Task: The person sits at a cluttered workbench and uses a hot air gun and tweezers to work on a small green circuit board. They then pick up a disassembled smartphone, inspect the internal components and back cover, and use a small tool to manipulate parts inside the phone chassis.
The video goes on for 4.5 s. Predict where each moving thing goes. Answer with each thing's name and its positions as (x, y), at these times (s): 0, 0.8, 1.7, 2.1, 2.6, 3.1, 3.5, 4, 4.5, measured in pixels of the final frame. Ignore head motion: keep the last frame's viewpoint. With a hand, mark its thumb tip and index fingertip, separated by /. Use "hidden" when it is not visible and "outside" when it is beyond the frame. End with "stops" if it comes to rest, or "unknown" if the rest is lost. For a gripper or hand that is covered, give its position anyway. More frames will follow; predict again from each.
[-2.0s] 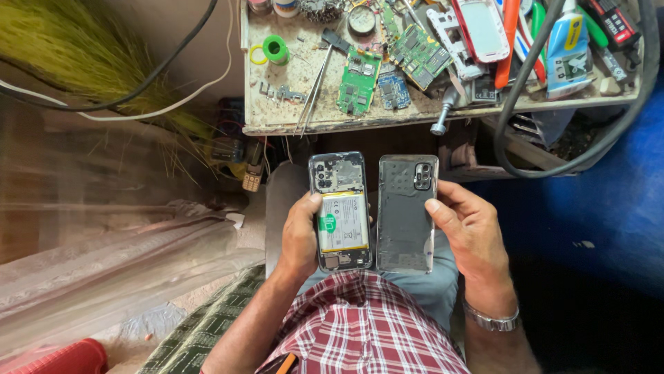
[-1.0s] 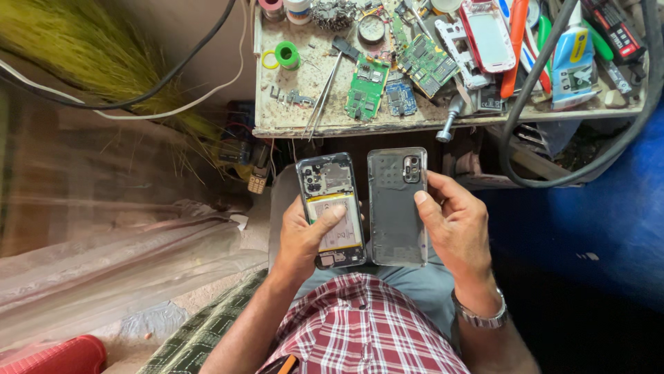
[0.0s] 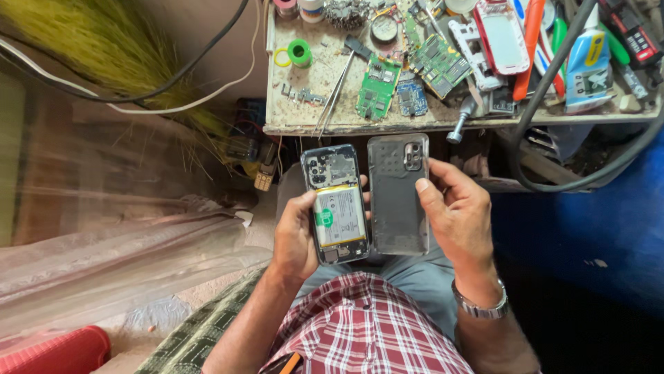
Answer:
opened smartphone with exposed battery: (335, 204) (339, 205) (341, 208) (339, 214) (329, 205) (322, 201) (325, 191) (330, 195) (332, 204)
dark phone back cover: (399, 194) (397, 197) (382, 201) (341, 212) (331, 203) (331, 196) (389, 186) (400, 185) (396, 189)
left hand: (312, 192)/(352, 176) (320, 197)/(351, 182) (305, 194)/(346, 183) (303, 196)/(350, 183) (294, 189)/(338, 165) (292, 191)/(333, 160) (285, 179)/(340, 156) (326, 210)/(340, 160) (318, 191)/(344, 172)
right hand: (419, 183)/(417, 160) (415, 186)/(418, 163) (395, 197)/(402, 172) (325, 235)/(347, 199) (356, 241)/(373, 202) (344, 264)/(358, 205) (412, 249)/(384, 204) (423, 246)/(392, 200) (424, 251)/(390, 203)

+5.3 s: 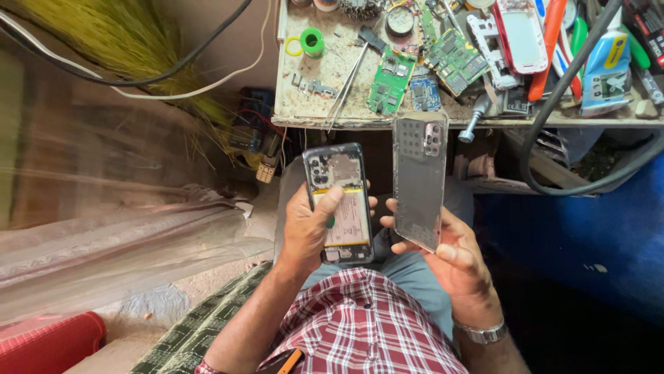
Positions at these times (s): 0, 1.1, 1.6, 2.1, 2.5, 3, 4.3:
opened smartphone with exposed battery: (338, 204) (338, 206) (332, 205) (334, 205) (332, 206) (323, 206) (324, 204)
dark phone back cover: (419, 182) (421, 178) (416, 178) (418, 172) (403, 107) (394, 98) (403, 61)
left hand: (337, 189)/(347, 175) (342, 196)/(336, 174) (331, 191)/(330, 172) (332, 190)/(333, 173) (333, 192)/(334, 174) (321, 191)/(323, 172) (283, 174)/(333, 157)
right hand: (441, 247)/(408, 196) (458, 241)/(407, 198) (455, 240)/(403, 202) (460, 227)/(407, 185) (446, 148)/(396, 132) (426, 153)/(404, 132) (451, 161)/(462, 137)

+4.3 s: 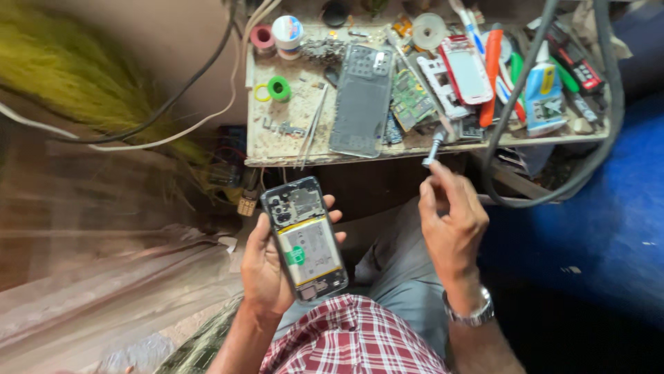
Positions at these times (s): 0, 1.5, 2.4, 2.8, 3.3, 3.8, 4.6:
opened smartphone with exposed battery: (304, 239) (316, 244) (317, 244) (316, 237) (315, 206) (321, 143) (323, 128)
small silver screwdriver: (435, 148) (381, 224) (370, 224) (367, 217) (376, 180) (391, 112) (391, 93)
left hand: (262, 214)/(310, 193) (272, 214)/(332, 202) (279, 221)/(332, 204) (283, 212)/(332, 197) (283, 173)/(335, 165) (286, 98)/(343, 101) (287, 80)/(346, 89)
right hand: (421, 188)/(427, 166) (388, 227)/(397, 211) (369, 222)/(382, 214) (365, 227)/(365, 208) (372, 191)/(371, 162) (382, 127)/(377, 95) (393, 103)/(384, 94)

